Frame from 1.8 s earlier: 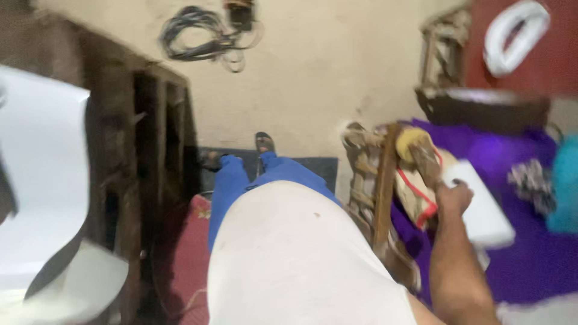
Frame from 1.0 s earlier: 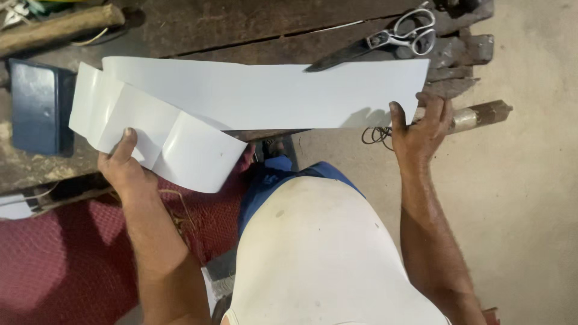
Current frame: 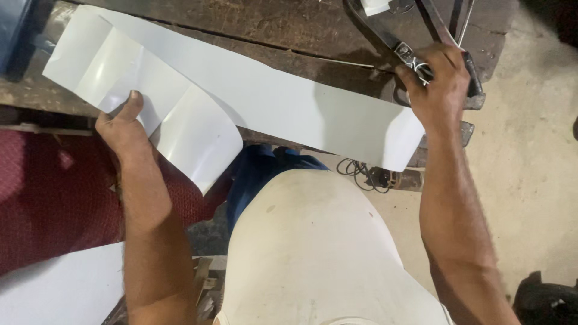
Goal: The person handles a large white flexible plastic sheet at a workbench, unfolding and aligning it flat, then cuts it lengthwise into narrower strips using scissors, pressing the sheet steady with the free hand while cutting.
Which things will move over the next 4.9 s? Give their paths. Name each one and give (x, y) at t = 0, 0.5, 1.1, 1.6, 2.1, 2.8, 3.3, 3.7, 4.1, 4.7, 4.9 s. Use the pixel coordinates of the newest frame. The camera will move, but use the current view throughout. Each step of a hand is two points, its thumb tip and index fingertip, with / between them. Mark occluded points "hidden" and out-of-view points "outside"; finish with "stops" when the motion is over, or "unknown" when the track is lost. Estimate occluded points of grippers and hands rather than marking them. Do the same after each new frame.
long white plastic strip: (262, 99) (244, 90) (332, 92) (302, 89) (293, 90) (244, 83) (233, 80) (255, 87) (275, 87) (251, 84) (249, 84)
short creased white plastic strip: (149, 97) (150, 95) (127, 91) (27, 68) (117, 76) (176, 69) (140, 69) (204, 69) (220, 73) (144, 81) (172, 79)
left hand: (137, 93)/(124, 91) (133, 91)/(118, 78) (87, 70)/(82, 63) outside (64, 63)/(59, 48) (146, 48)/(137, 34) (86, 42)/(85, 25) (175, 57)/(175, 46) (194, 63)/(184, 52) (98, 69)/(98, 61) (141, 64)/(139, 57)
right hand: (407, 71)/(420, 62) (384, 175)/(397, 149) (517, 189)/(524, 180) (416, 133)/(420, 125) (387, 105)/(392, 98) (386, 94)/(387, 90) (398, 99)/(401, 88) (380, 103)/(389, 82) (393, 101)/(399, 81) (414, 94)/(422, 75) (410, 96)/(415, 79)

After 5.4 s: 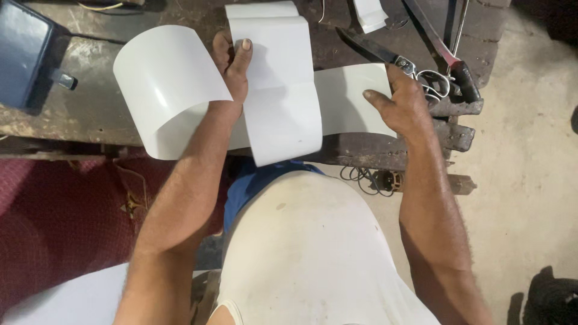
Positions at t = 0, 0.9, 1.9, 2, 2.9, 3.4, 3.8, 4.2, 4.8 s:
long white plastic strip: (212, 113) (259, 97) (326, 114) (326, 119) (293, 109) (289, 114) (288, 114) (297, 112) (305, 114)
short creased white plastic strip: (278, 83) (183, 62) (206, 113) (212, 116) (216, 105) (222, 109) (226, 107) (243, 102) (248, 103)
left hand: (248, 40)/(243, 47) (141, 46)/(123, 31) (178, 128)/(171, 127) (194, 133)/(183, 133) (173, 138)/(150, 133) (161, 125)/(160, 126) (163, 119)/(158, 117) (169, 123)/(137, 101) (174, 123)/(159, 111)
right hand: (366, 95)/(374, 72) (402, 103)/(414, 94) (504, 114)/(563, 108) (478, 94)/(530, 86) (302, 142)/(284, 113) (301, 138)/(283, 117) (305, 138)/(282, 106) (314, 139)/(294, 96) (330, 143)/(312, 104)

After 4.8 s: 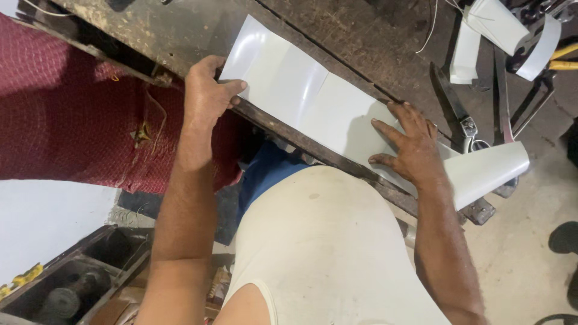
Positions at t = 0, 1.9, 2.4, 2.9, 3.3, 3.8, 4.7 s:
long white plastic strip: (366, 131) (355, 126) (313, 104) (295, 104) (293, 98) (291, 80) (297, 82)
short creased white plastic strip: (309, 95) hidden (220, 26) (225, 27) (222, 27) (245, 41) (251, 39)
right hand: (371, 166)/(372, 123) (468, 202)/(499, 198) (424, 185)/(436, 181) (426, 191)/(455, 172) (428, 190)/(460, 168) (403, 157)/(427, 142) (423, 191)/(461, 182)

